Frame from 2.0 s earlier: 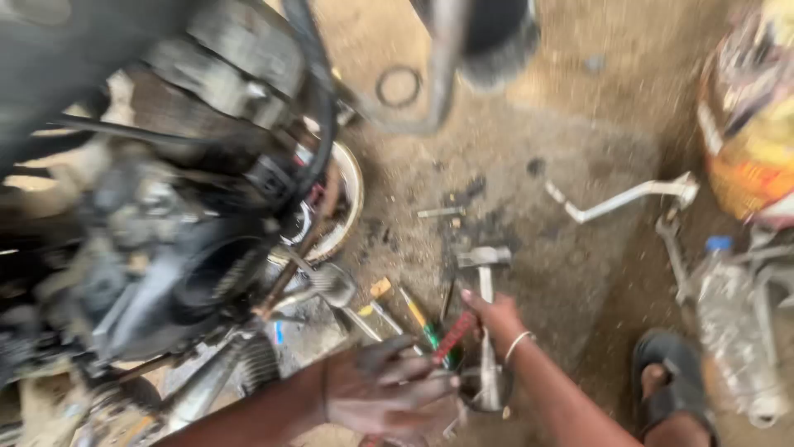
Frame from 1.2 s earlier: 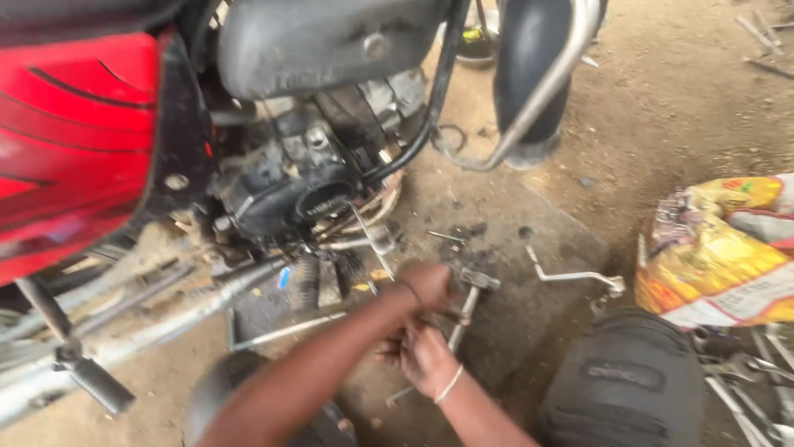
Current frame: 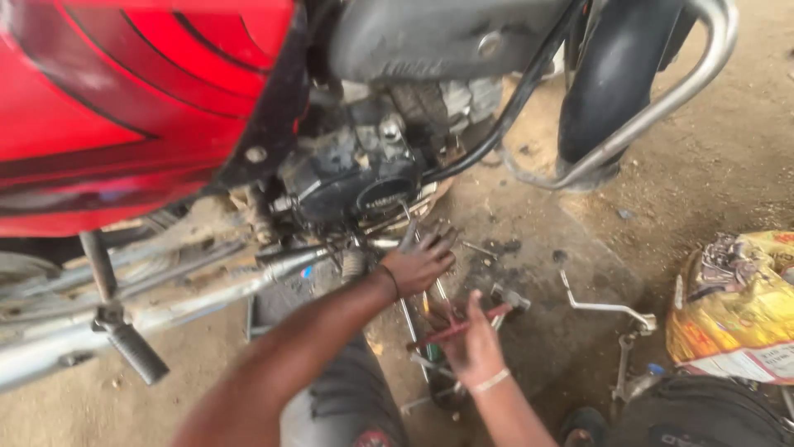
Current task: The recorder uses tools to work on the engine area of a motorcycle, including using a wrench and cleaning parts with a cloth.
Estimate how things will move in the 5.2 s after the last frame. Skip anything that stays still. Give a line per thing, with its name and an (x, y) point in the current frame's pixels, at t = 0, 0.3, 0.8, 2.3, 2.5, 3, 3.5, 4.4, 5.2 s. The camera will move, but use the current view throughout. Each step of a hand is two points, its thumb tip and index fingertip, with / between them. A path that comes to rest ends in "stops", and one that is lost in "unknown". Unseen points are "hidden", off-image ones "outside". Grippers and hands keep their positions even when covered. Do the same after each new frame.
T-handle socket wrench with red handle: (434, 276) (437, 282) (436, 278) (454, 278) (452, 280) (447, 274) stops
left hand: (437, 270)/(451, 252) (440, 273)/(468, 243) (442, 270)/(468, 239) (457, 268)/(483, 236) (453, 266)/(483, 238) (452, 269)/(480, 237) (451, 270)/(476, 240) (455, 266)/(474, 236) (453, 263)/(479, 230)
right hand: (461, 335)/(514, 315) (472, 334)/(540, 312) (467, 320)/(467, 324) (487, 324)/(460, 329) (479, 339)/(461, 345) (461, 343)/(462, 321) (473, 341)/(504, 318) (475, 320)/(512, 306) (420, 347)/(461, 288)

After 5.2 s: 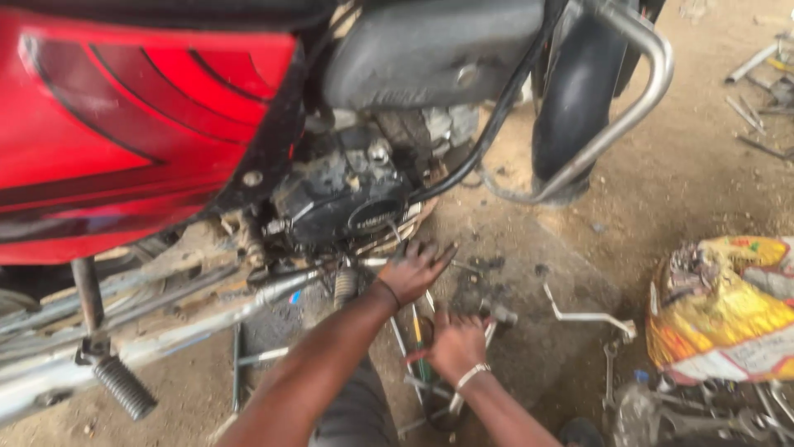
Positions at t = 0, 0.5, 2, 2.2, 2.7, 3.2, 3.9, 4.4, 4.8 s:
T-handle socket wrench with red handle: (424, 288) (421, 272) (429, 278) (431, 279) (433, 275) (416, 278) (438, 301) (420, 289) (421, 283)
left hand: (431, 274)/(453, 241) (427, 267)/(443, 247) (486, 318)/(467, 319) (488, 316)/(464, 321) (502, 323)/(473, 320) (478, 328)/(463, 332) (407, 293)/(429, 264) (410, 278)/(416, 275) (415, 274)/(421, 263)
right hand: (403, 358)/(440, 298) (426, 312)/(426, 310) (457, 300)/(444, 316) (455, 297)/(448, 319) (459, 296)/(441, 302) (433, 325)/(426, 318) (471, 327)/(466, 333) (434, 313)/(429, 305) (424, 314)/(427, 299)

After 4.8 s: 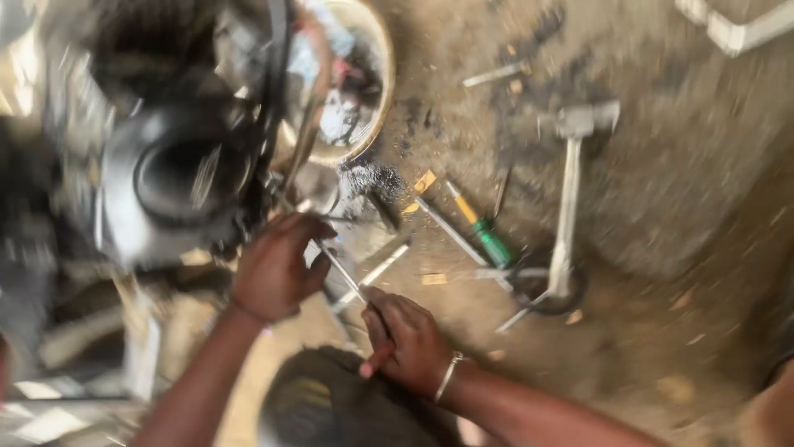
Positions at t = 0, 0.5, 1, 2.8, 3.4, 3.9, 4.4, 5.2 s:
T-handle socket wrench with red handle: (341, 271) (351, 274) (330, 291) (369, 260) (349, 271) (363, 277) stops
left hand: (325, 261)/(329, 237) (334, 260)/(337, 252) (326, 288)/(332, 275) (361, 255)/(370, 248) (338, 252)/(348, 252) (339, 267)/(347, 264) (331, 267)/(338, 270) (345, 258)/(353, 257)
right hand: (360, 324)/(365, 289) (381, 328)/(377, 296) (365, 326)/(359, 318) (449, 389)/(451, 343) (401, 378)/(420, 366) (426, 335)/(426, 347) (464, 333)/(454, 318) unknown

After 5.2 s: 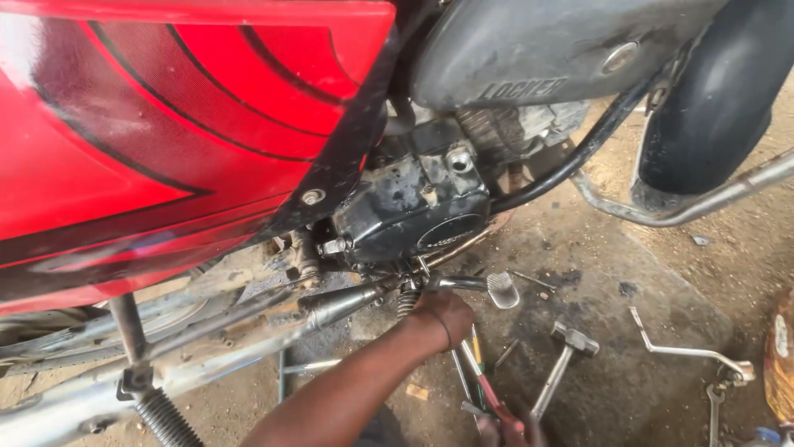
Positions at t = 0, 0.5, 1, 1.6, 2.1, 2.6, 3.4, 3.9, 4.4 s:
T-handle socket wrench with red handle: (464, 345) (462, 346) (456, 347) (466, 344) (459, 346) (459, 347) (470, 330) stops
left hand: (456, 327)/(453, 328) (454, 323)/(451, 323) (448, 324)/(448, 325) (457, 319)/(457, 320) (447, 341)/(453, 338) (448, 338)/(452, 334) (458, 323)/(465, 318) (458, 324)/(463, 315) (461, 321)/(465, 310)

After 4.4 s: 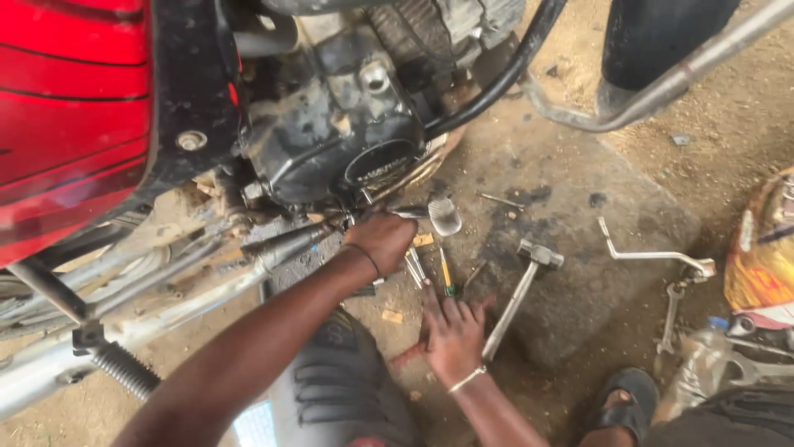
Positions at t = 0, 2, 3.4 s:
T-handle socket wrench with red handle: (408, 262) (428, 321) (352, 304)
left hand: (396, 251)/(400, 239) (282, 222)/(280, 210) (298, 221)/(287, 206)
right hand: (423, 311)/(430, 279) (451, 406)/(451, 384) (366, 356)/(369, 341)

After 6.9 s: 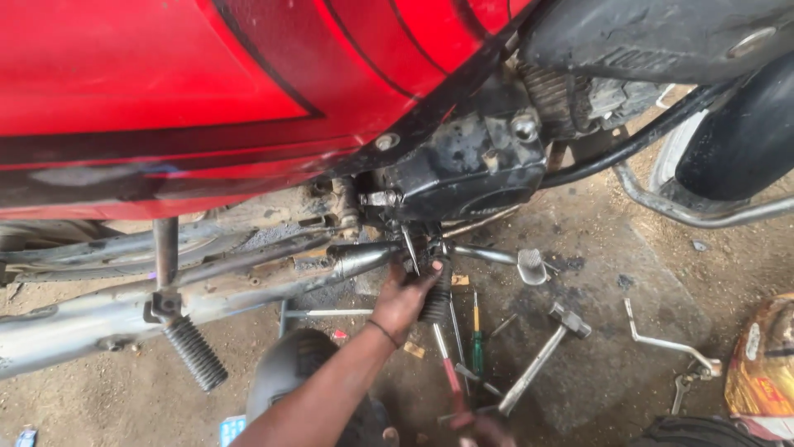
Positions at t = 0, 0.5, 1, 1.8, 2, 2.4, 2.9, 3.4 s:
left hand: (437, 266)/(420, 251) (434, 266)/(404, 233) (428, 266)/(400, 223) (419, 263)/(406, 230) (421, 263)/(411, 231) (415, 253)/(424, 242) (411, 249)/(421, 252) (409, 245)/(421, 247)

